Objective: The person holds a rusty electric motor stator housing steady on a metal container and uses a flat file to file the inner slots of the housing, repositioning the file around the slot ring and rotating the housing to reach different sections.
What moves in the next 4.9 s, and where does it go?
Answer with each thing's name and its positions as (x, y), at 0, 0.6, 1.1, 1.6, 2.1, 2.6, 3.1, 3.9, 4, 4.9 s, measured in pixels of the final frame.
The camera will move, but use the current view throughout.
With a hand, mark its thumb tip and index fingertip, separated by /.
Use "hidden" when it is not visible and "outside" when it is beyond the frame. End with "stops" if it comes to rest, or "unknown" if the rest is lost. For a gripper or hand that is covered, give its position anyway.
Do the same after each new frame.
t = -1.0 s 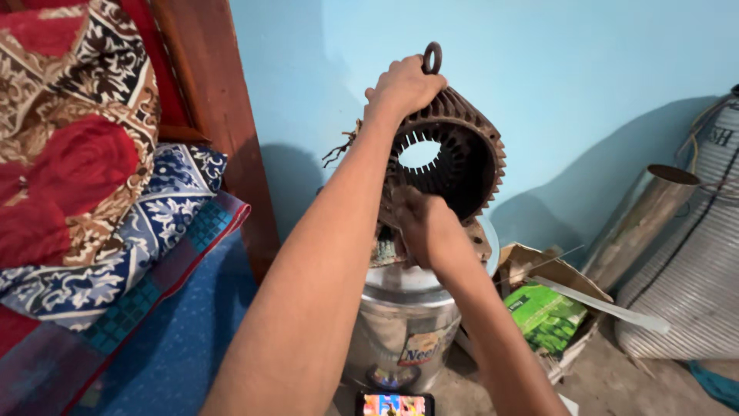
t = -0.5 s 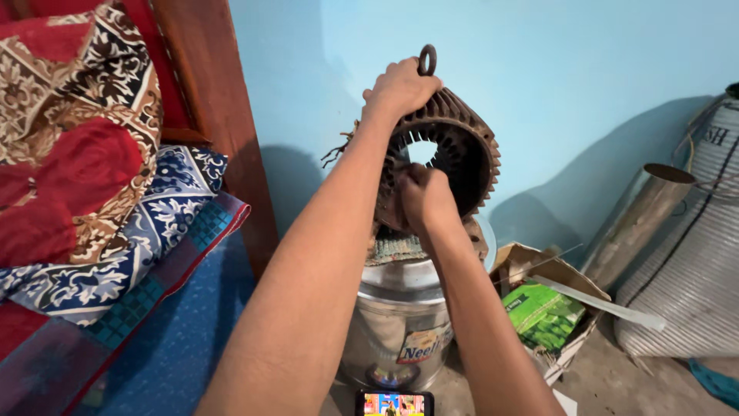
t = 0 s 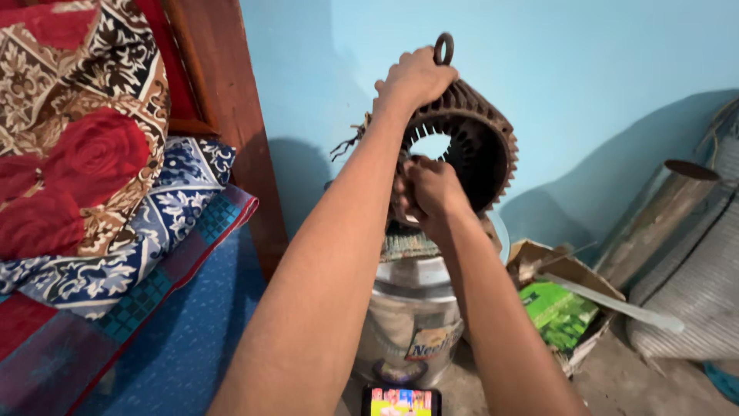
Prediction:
flat metal file: (405, 165) (403, 173) (403, 183) (403, 182) (405, 177) (416, 185) (405, 180) (448, 170) (423, 174) (405, 186)
left hand: (449, 78)/(436, 69) (451, 79)/(436, 66) (450, 79)/(432, 66) (452, 78)/(427, 57) (454, 77)/(430, 59) (455, 77)/(434, 64) stops
right hand: (408, 161)/(400, 164) (404, 180)/(395, 182) (407, 184)/(397, 189) (414, 187)/(407, 178) (412, 187)/(408, 185) (424, 191)/(415, 181) (412, 185)/(406, 200) (445, 192)/(432, 184) (431, 191)/(421, 187) (412, 184)/(406, 190)

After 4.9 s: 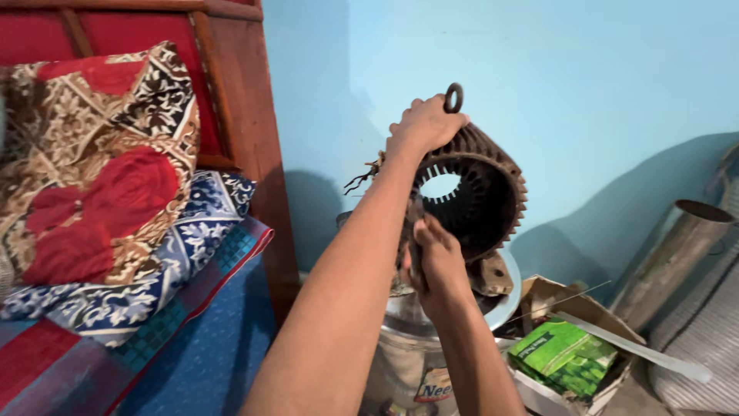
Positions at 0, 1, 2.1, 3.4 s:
flat metal file: (416, 222) (417, 212) (421, 212) (418, 203)
left hand: (466, 120)/(446, 108) (478, 137)/(443, 138) (417, 178)/(410, 139) (407, 183)/(409, 141)
right hand: (423, 219)/(416, 226) (420, 217)/(410, 218) (415, 231)/(410, 224) (424, 207)/(424, 213)

